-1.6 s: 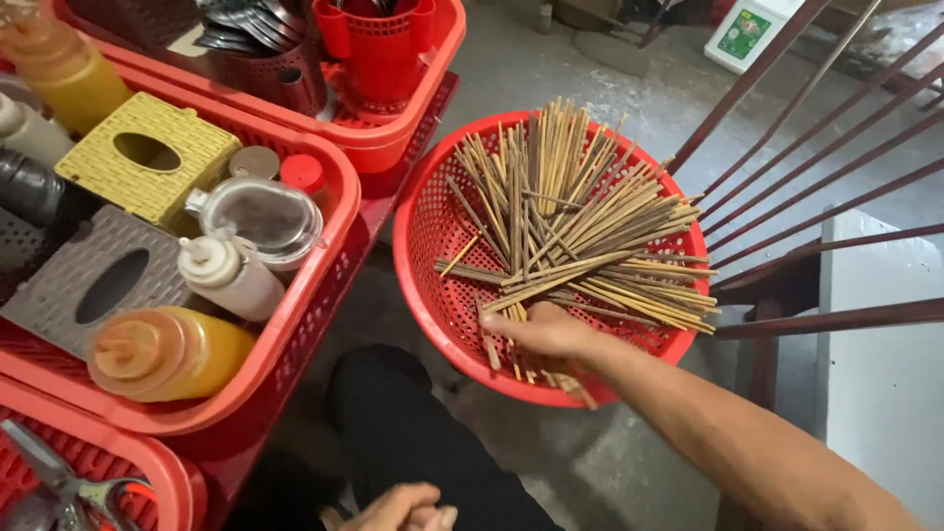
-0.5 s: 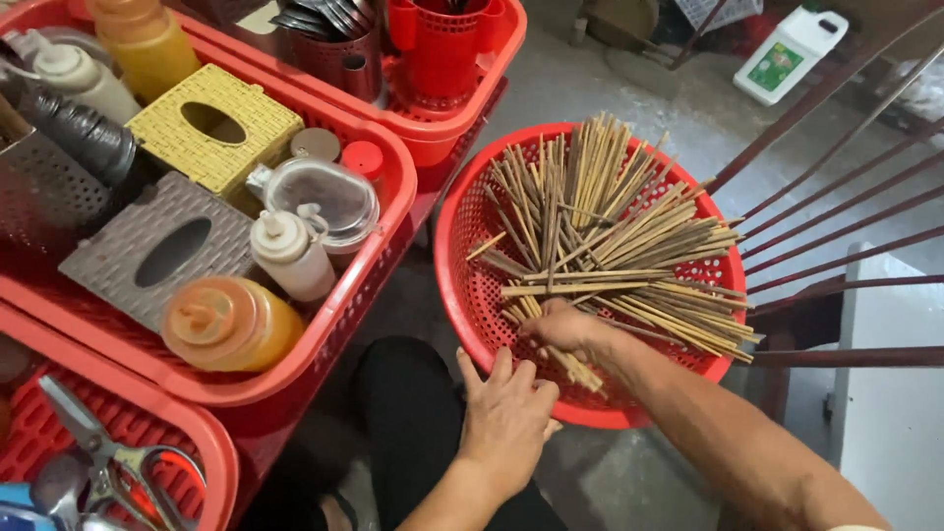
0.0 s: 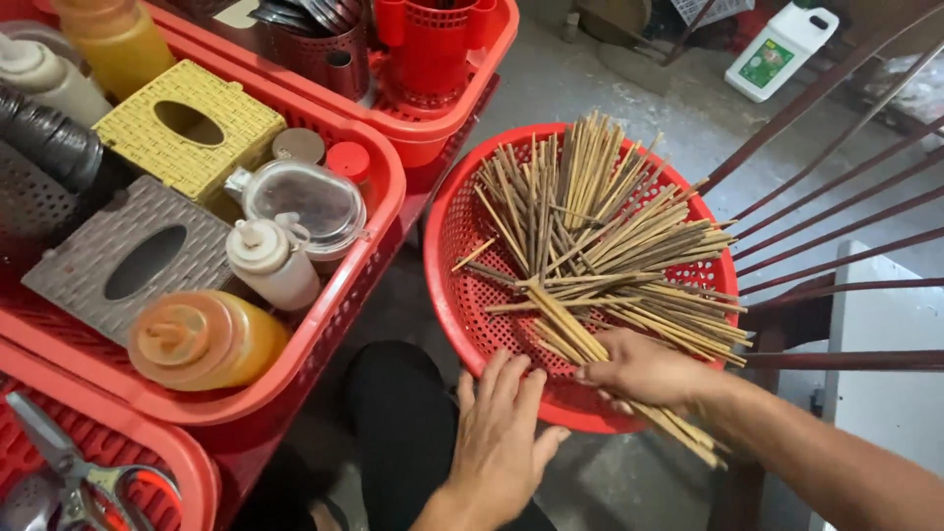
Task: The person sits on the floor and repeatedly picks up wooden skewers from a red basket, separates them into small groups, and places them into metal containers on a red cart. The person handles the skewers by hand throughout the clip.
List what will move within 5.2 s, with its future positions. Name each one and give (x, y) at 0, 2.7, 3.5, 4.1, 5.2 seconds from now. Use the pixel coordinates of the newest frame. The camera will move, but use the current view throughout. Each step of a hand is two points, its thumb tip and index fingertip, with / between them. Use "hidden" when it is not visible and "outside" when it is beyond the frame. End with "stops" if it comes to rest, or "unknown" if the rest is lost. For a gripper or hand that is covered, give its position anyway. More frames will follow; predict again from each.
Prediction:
bundle of light wooden chopsticks: (619, 375) hidden hidden (465, 471) outside
bundle of dark wooden chopsticks: hidden (550, 221) (633, 194) (517, 414) (464, 524)
right hand: (572, 378)/(584, 380) (528, 220)/(537, 207) (629, 151)/(625, 153) (496, 387)/(490, 366) outside/(392, 396)

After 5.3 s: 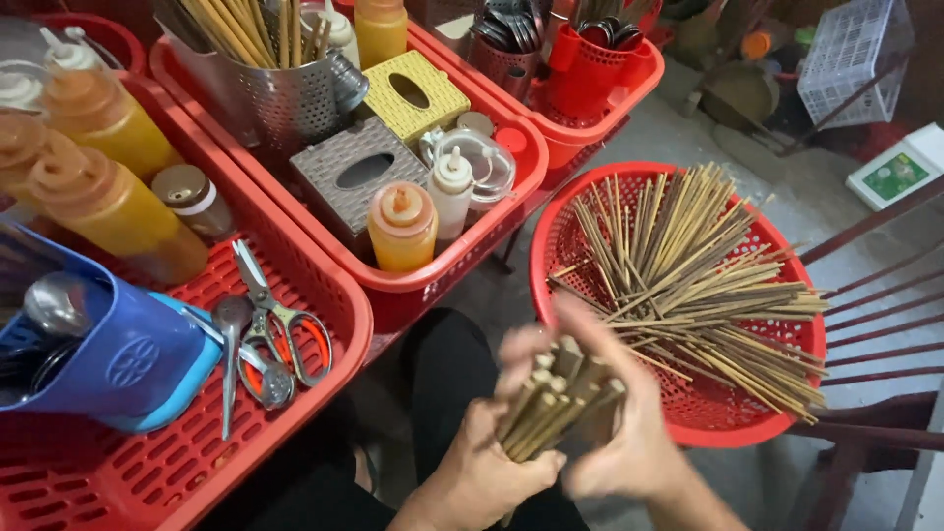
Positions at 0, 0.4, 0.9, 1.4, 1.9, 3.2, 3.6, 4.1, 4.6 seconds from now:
bundle of light wooden chopsticks: (534, 420) (549, 440) (523, 426) (483, 448) (471, 446) (476, 453) (486, 452) (473, 450) (466, 438)
bundle of dark wooden chopsticks: (568, 413) (575, 435) (544, 420) (508, 434) (514, 437) (529, 455) (545, 454) (528, 455) (560, 454)
left hand: (568, 455)/(567, 432) (552, 446)/(549, 427) (532, 453)/(525, 419) (516, 497)/(521, 494) (516, 486)/(517, 478) (505, 488)/(507, 468) (510, 494)/(501, 473) (494, 468)/(492, 428) (502, 462)/(511, 434)
right hand: (567, 466)/(558, 297) (491, 449)/(513, 386) (495, 454)/(503, 369) (510, 422)/(496, 403) (512, 414)/(504, 408) (506, 421)/(516, 385) (505, 416)/(516, 413) (516, 416)/(527, 420) (562, 406)/(545, 403)

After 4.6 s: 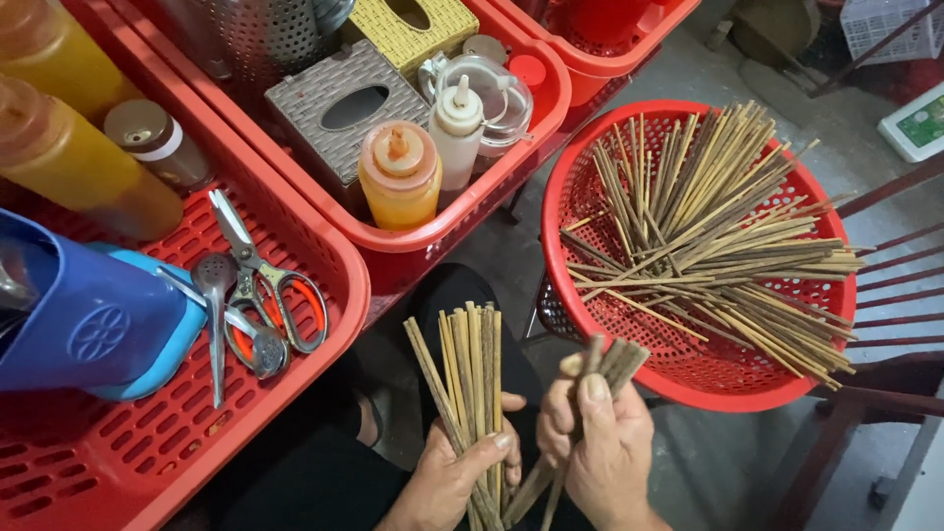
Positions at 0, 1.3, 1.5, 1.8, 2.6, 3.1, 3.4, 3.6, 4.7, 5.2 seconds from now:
bundle of light wooden chopsticks: (472, 406) (474, 414) (458, 408) (459, 412) (450, 405) (475, 416) (473, 411) (467, 413) (465, 408) (485, 395)
bundle of dark wooden chopsticks: (575, 431) (612, 383) (652, 377) (569, 483) (584, 416) (581, 404) (590, 404) (619, 399) (601, 400) (561, 386)
left hand: (510, 431)/(520, 402) (515, 447)/(519, 436) (501, 435)/(505, 429) (492, 440)/(476, 426) (477, 422)/(490, 416) (504, 447)/(506, 466) (498, 436)/(503, 434) (498, 441)/(498, 440) (509, 455)/(492, 441) (519, 442)/(497, 414)
right hand: (578, 379)/(560, 376) (576, 336)/(577, 323) (597, 356)/(602, 319) (523, 470)/(498, 444) (550, 421)/(554, 437) (520, 367)/(532, 370) (541, 365)/(535, 367) (581, 342)/(567, 355) (578, 352)/(563, 367) (506, 360)/(521, 342)

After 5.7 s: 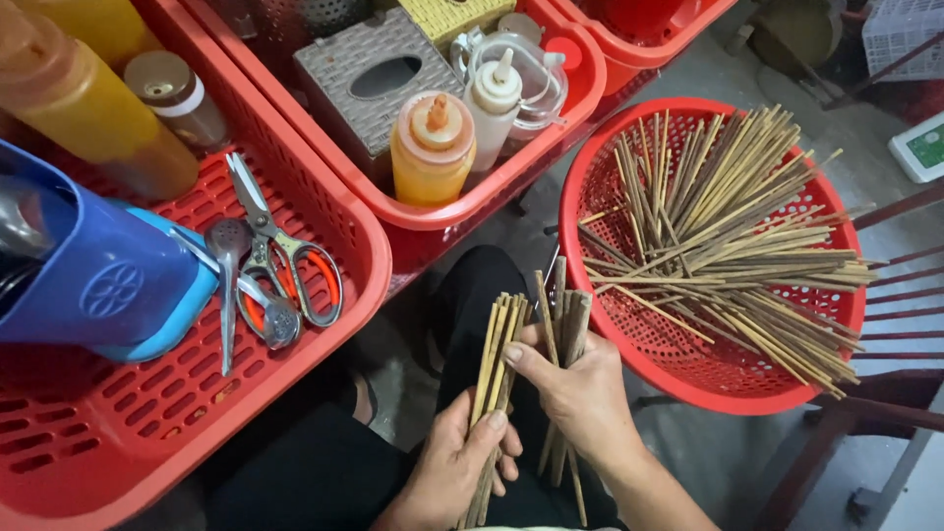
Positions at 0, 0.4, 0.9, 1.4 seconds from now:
right hand: (509, 346)/(522, 344) (513, 346)/(524, 350) (503, 361)/(509, 362) (504, 367)/(521, 388)

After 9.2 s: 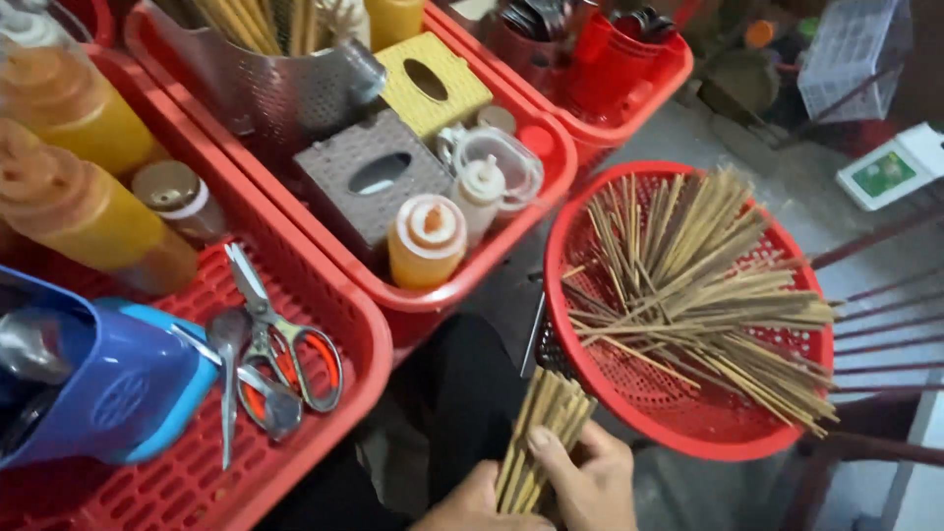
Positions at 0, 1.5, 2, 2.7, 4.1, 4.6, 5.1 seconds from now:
bundle of light wooden chopsticks: (534, 442) (483, 462) (497, 482) (495, 463) (493, 473) (487, 471) (482, 475)
few dark wooden chopsticks: hidden (560, 477) (572, 475) (601, 477) (580, 477) (584, 480) (595, 458)
left hand: (555, 523)/(571, 487) (510, 507)/(500, 488) (514, 492)/(516, 515) (519, 486)/(525, 475) (517, 509)/(527, 498) (516, 506)/(520, 510) (510, 512)/(515, 495)
right hand: (536, 434)/(532, 430) (564, 418)/(550, 401) (539, 413)/(539, 389) (623, 385)/(597, 390) (534, 425)/(521, 412) (550, 416)/(538, 410) (612, 382)/(589, 393)

